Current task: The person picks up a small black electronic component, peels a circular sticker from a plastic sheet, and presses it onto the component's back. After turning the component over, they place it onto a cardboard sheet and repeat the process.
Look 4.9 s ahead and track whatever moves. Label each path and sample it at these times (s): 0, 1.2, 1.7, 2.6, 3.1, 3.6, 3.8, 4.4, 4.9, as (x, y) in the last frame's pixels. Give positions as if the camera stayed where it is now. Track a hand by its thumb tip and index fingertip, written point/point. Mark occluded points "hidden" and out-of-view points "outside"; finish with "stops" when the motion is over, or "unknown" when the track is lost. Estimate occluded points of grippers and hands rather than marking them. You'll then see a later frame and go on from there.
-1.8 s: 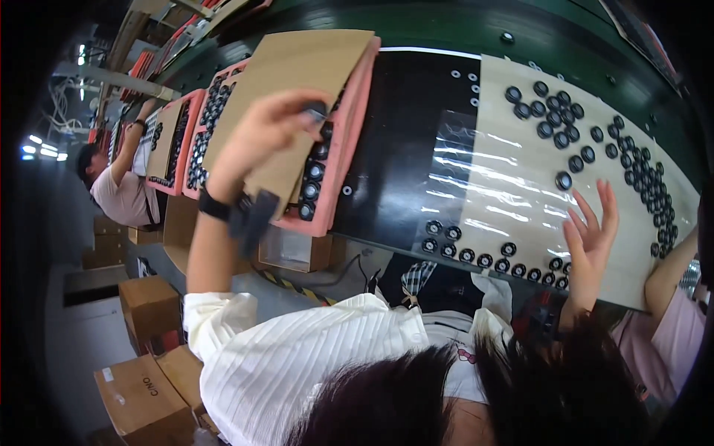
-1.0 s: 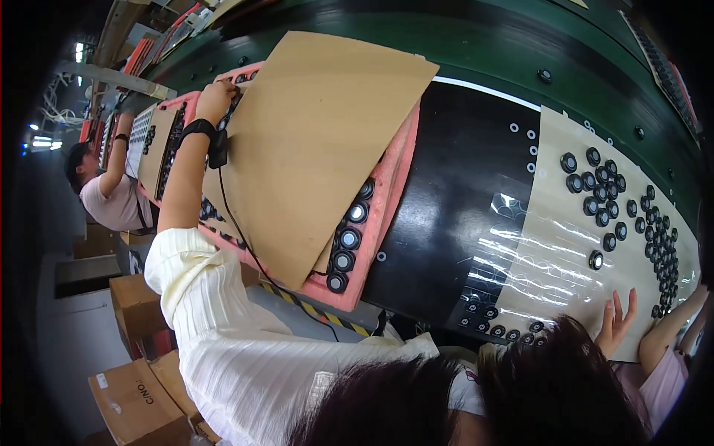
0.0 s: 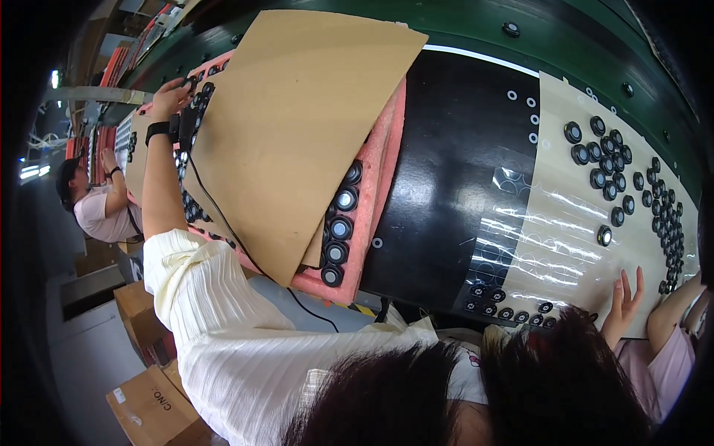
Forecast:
clear plastic sticker sheet: (535, 245) (535, 245) (540, 246) (547, 262) (565, 274) stops
round black component: (605, 235) (605, 235) (605, 235) (605, 235) (605, 236) (626, 305) (626, 333) (626, 341) (610, 263)
round black logo sticker: (477, 292) (477, 292) (477, 292) (476, 284) (620, 335) (631, 337) (635, 361) (619, 332) (602, 251)
round black logo sticker: (498, 295) (498, 295) (496, 296) (492, 224) (675, 326) hidden hidden hidden hidden
left hand: (186, 82)/(186, 77) (296, 70)/(310, 33) (479, 230)/(483, 194) (482, 219)/(482, 197) (590, 238)/(604, 211) (606, 308)/(626, 273) (605, 326)/(629, 292) (606, 328)/(629, 297) (587, 259)/(605, 234)
right hand: (623, 285)/(639, 270) (530, 285)/(535, 281) (492, 285)/(497, 280) (475, 273)/(482, 234) (616, 331)/(663, 311) (642, 339)/(687, 282) (622, 352)/(691, 314) (634, 330)/(670, 274) (626, 311)/(659, 294)

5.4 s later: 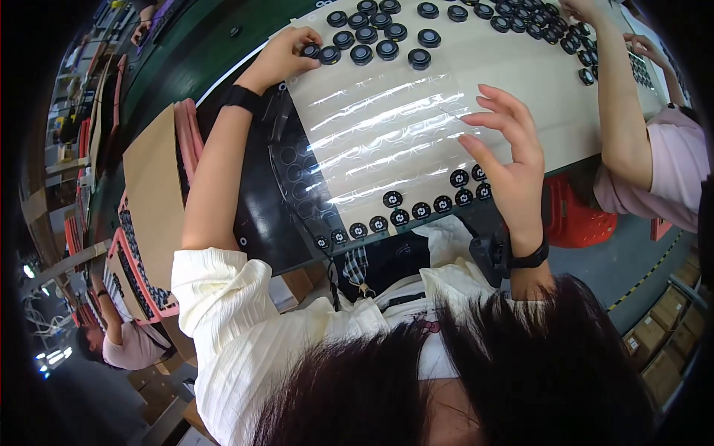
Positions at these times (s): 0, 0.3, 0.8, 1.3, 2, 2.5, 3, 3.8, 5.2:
brown cardboard sheet: (154, 190) (154, 190) (154, 190) (154, 190) (154, 190) (166, 221) (177, 197) (181, 224) (192, 200)
round black component: (321, 133) (304, 152) (273, 191) (272, 210) hidden hidden hidden hidden hidden
round black component: (310, 50) (296, 62) (320, 148) (324, 160) (301, 237) (155, 302) hidden hidden hidden
round black logo sticker: hidden (448, 119) (331, 161) (324, 177) (177, 282) (155, 303) hidden hidden hidden
left hand: (316, 56)/(314, 42) (300, 70)/(303, 50) (328, 168)/(298, 112) (335, 186)/(305, 127) (269, 244)/(265, 213) (155, 308)/(147, 293) (143, 313)/(138, 303) (141, 211)/(141, 207) (107, 221)/(104, 204)
right hand: (468, 141)/(472, 120) (461, 124)/(468, 117) (347, 157)/(351, 146) (331, 164)/(344, 171) (288, 202)/(263, 126) (190, 158)/(201, 142) (183, 81)/(185, 84) (216, 136)/(236, 106) (480, 150)/(468, 125)

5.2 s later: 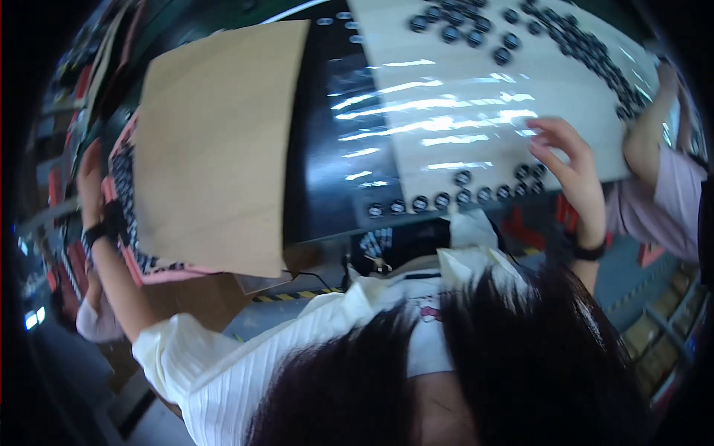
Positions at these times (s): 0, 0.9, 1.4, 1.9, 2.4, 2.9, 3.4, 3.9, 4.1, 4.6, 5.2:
round black component: (502, 56) (502, 56) (502, 56) (508, 62) (528, 121) (527, 116) (519, 144) (484, 123) (469, 115) (427, 95) (439, 136)
round black component: (418, 23) (418, 23) (418, 23) (418, 23) (418, 23) (418, 23) (418, 23) (418, 23) (403, 21) (510, 83) (544, 131)
round black logo sticker: (522, 172) (522, 172) (538, 177) (589, 129) (554, 134) (543, 127) (525, 142) hidden hidden hidden hidden
round black logo sticker: (463, 178) hidden hidden (636, 100) hidden hidden hidden (547, 134) (538, 134) (546, 115) (554, 139)
left hand: (97, 163)/(97, 142) (424, 125)/(405, 83) (465, 122)/(443, 88) (518, 81)/(508, 56) (533, 142)/(534, 89) (540, 141)/(537, 92) (506, 164)/(525, 125) (394, 16)/(382, 15) (401, 25)/(391, 11) (493, 100)/(477, 50) (496, 135)/(504, 81)
right hand: (538, 150)/(531, 126) (502, 173)/(497, 152) (532, 187)/(531, 128) (595, 132)/(622, 81) (590, 128)/(567, 40) (575, 117)/(574, 48) (563, 145)/(613, 87) (553, 146)/(562, 143) (546, 144)/(553, 144) (556, 113)/(568, 125) (582, 126)/(575, 129)

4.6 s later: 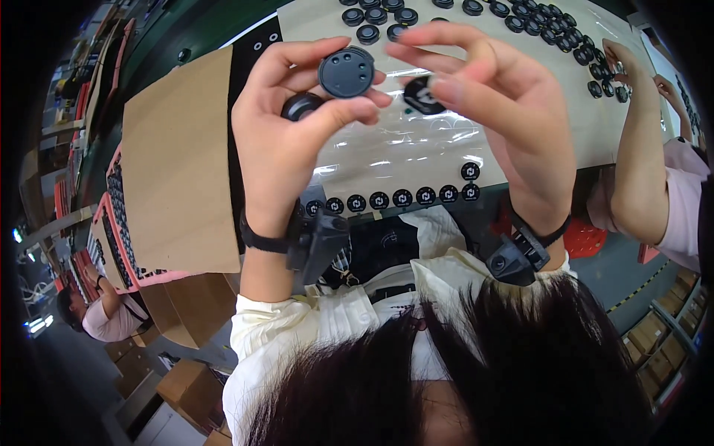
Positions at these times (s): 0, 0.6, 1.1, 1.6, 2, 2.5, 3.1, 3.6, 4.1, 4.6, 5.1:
round black component: (301, 108) (294, 150) (278, 155) (289, 171) hidden hidden hidden hidden hidden hidden hidden
round black component: (346, 72) (366, 118) (345, 119) (316, 135) (121, 191) hidden hidden hidden hidden hidden hidden
round black logo sticker: (425, 95) (373, 126) (336, 120) hidden hidden hidden hidden hidden hidden hidden hidden
left hand: (366, 95)/(345, 46) (365, 134)/(336, 73) (354, 139)/(311, 65) (340, 145)/(307, 96) (138, 197)/(136, 171) (126, 154)/(125, 153) (114, 161)/(119, 157) (126, 171)/(128, 149) (101, 170)/(99, 152) (410, 139)/(448, 107) (423, 151)/(456, 113)
right hand: (445, 88)/(465, 99) (388, 91)/(394, 98) (355, 98)/(368, 97) (347, 128)/(363, 77) (454, 97)/(513, 18) (515, 97)/(546, 65) (513, 89)/(536, 56) (530, 102)/(548, 75) (525, 131)/(525, 117) (488, 161)/(491, 155) (478, 161)/(483, 155)

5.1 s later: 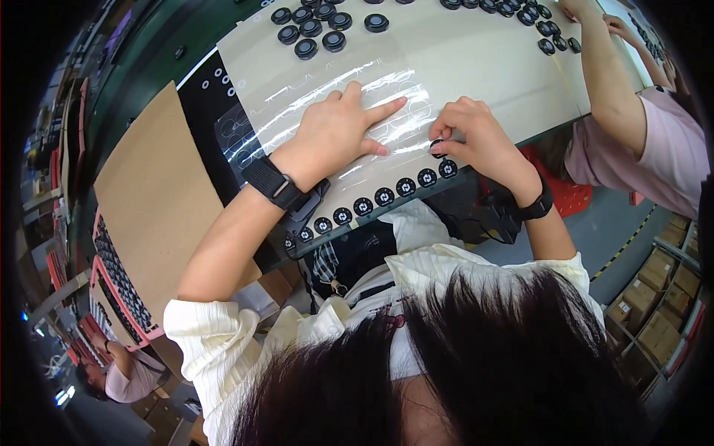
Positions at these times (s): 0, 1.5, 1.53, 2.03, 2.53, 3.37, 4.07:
round black component: (334, 41) (343, 72) (341, 78) (301, 158) (294, 161) (279, 170) (269, 172)
round black logo sticker: (438, 148) (453, 88) (450, 83) (272, 197) (284, 190) (252, 229) (256, 208)
left hand: (382, 150)/(406, 106) (352, 74)/(353, 50) (351, 83)/(351, 55) (325, 174)/(254, 141) (316, 183)/(262, 140) (305, 183)/(231, 152) (294, 190)/(228, 158)
right hand: (439, 148)/(443, 140) (464, 95)/(476, 85) (458, 91)/(471, 81) (304, 140)/(357, 148) (295, 145)/(329, 142) (254, 152)/(288, 155) (275, 199)/(250, 145)

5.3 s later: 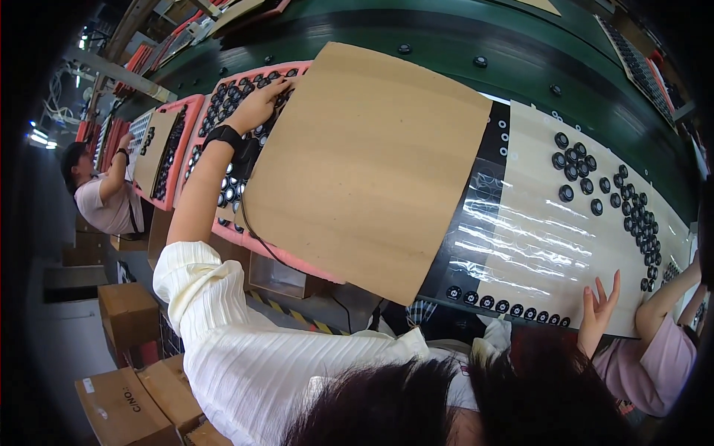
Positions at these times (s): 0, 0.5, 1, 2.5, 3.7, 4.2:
clear plastic sticker sheet: (524, 245) (524, 245) (518, 259) (532, 250) stops
left hand: (270, 100)/(289, 80) (253, 94)/(268, 74) (450, 344)/(476, 316) (483, 273)/(481, 272) (483, 286)/(509, 279) (489, 311)/(521, 296)
right hand: (592, 290)/(616, 272) (597, 312)/(609, 293) (571, 320)/(564, 299) (578, 302)/(576, 297) (569, 296)/(606, 286) (570, 300)/(609, 291)

